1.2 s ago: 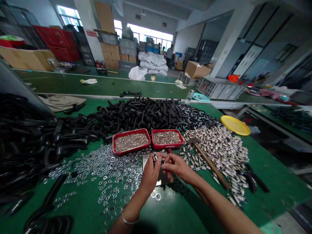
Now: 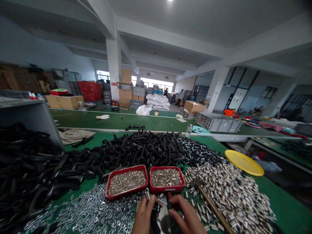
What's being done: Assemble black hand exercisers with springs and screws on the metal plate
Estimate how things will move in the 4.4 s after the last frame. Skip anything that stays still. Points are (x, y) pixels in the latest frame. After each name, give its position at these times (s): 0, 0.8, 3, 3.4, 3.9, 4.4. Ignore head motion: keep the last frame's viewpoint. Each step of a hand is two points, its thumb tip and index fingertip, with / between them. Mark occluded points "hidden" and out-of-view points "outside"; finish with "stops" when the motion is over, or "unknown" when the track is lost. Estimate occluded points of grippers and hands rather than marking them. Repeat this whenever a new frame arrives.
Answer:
wooden-handled hammer: (212, 205) (212, 205) (212, 205) (212, 205) (213, 204) (219, 203)
black hand exerciser body with spring: (154, 218) (158, 216) outside outside (151, 226) (151, 226)
right hand: (171, 213)/(169, 208) (163, 208)/(162, 210) outside outside (213, 204)/(206, 198) (209, 193)/(211, 196)

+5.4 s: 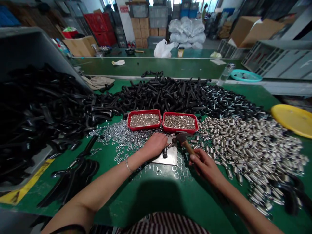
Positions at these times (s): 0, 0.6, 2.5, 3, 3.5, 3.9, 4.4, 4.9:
wooden-handled hammer: (191, 152) (186, 152) (185, 156) (185, 156) (185, 156) (185, 156) (185, 156) (186, 159)
black hand exerciser body with spring: (162, 151) (162, 151) (173, 162) (175, 164) (175, 164) (172, 162) (168, 169) (154, 158)
black hooked exerciser handle: hidden hidden hidden (162, 161) (162, 161) (167, 149) (166, 165) (144, 156)
left hand: (168, 143)/(165, 143) (168, 158)/(164, 135) unknown
right hand: (192, 155)/(191, 155) (184, 155)/(183, 157) (180, 155)/(171, 155) (176, 147)/(178, 153) (176, 145)/(177, 151) (175, 149)/(177, 156) (169, 166)/(167, 169) (182, 155)/(177, 145)

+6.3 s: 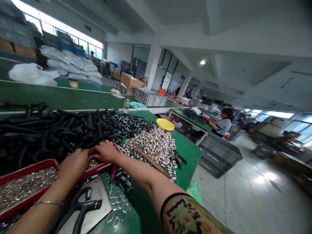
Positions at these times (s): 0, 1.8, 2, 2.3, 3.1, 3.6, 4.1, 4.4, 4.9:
black hand exerciser body with spring: (84, 211) (84, 211) (84, 211) (84, 211) (84, 211) (82, 216) (81, 217) (83, 211) (85, 209)
right hand: (91, 156)/(96, 151) (94, 152)/(92, 153) (93, 153)/(90, 153) (95, 154)/(94, 154) (102, 149)/(100, 150) (91, 181)/(92, 184) (89, 187)/(88, 187) (126, 161)/(126, 160) unknown

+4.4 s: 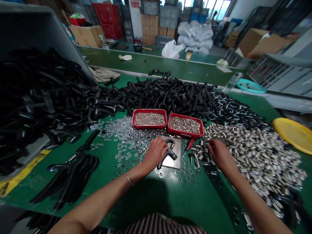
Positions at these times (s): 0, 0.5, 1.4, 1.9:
wooden-handled hammer: (231, 165) (233, 165) (238, 166) (235, 167)
black hooked exerciser handle: (164, 145) (164, 145) (164, 158) (176, 159)
left hand: (168, 147)/(167, 148) (171, 157)/(171, 150) (167, 151)/(167, 135) (168, 157)/(166, 146)

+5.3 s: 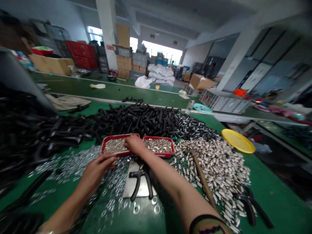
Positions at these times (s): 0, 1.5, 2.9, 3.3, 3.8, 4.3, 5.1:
wooden-handled hammer: (202, 177) (202, 177) (202, 177) (202, 177) (202, 170) (190, 179) (166, 187)
left hand: (115, 157)/(115, 156) (136, 162)/(138, 161) (118, 143)/(120, 142) (118, 142)/(119, 142) (119, 141)/(120, 142) (119, 140)/(120, 140) (118, 142)/(120, 143)
right hand: (127, 143)/(127, 143) (147, 162)/(149, 161) (143, 174)/(144, 175) (153, 167)/(151, 166) (198, 166)/(198, 167) (183, 173)/(184, 178) (162, 173)/(160, 182)

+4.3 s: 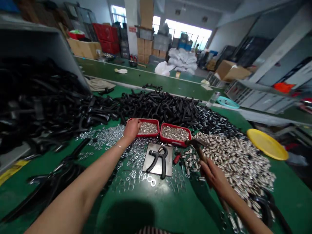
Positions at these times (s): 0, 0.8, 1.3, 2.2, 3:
wooden-handled hammer: (209, 169) (182, 170) (183, 181) (187, 178) (187, 180)
left hand: (140, 124)/(140, 124) (139, 126)/(140, 127) (149, 130)/(149, 131) (162, 146)/(162, 147) (162, 151)/(163, 148)
right hand: (200, 163)/(200, 168) (179, 158)/(176, 167) (181, 167)/(176, 172) stops

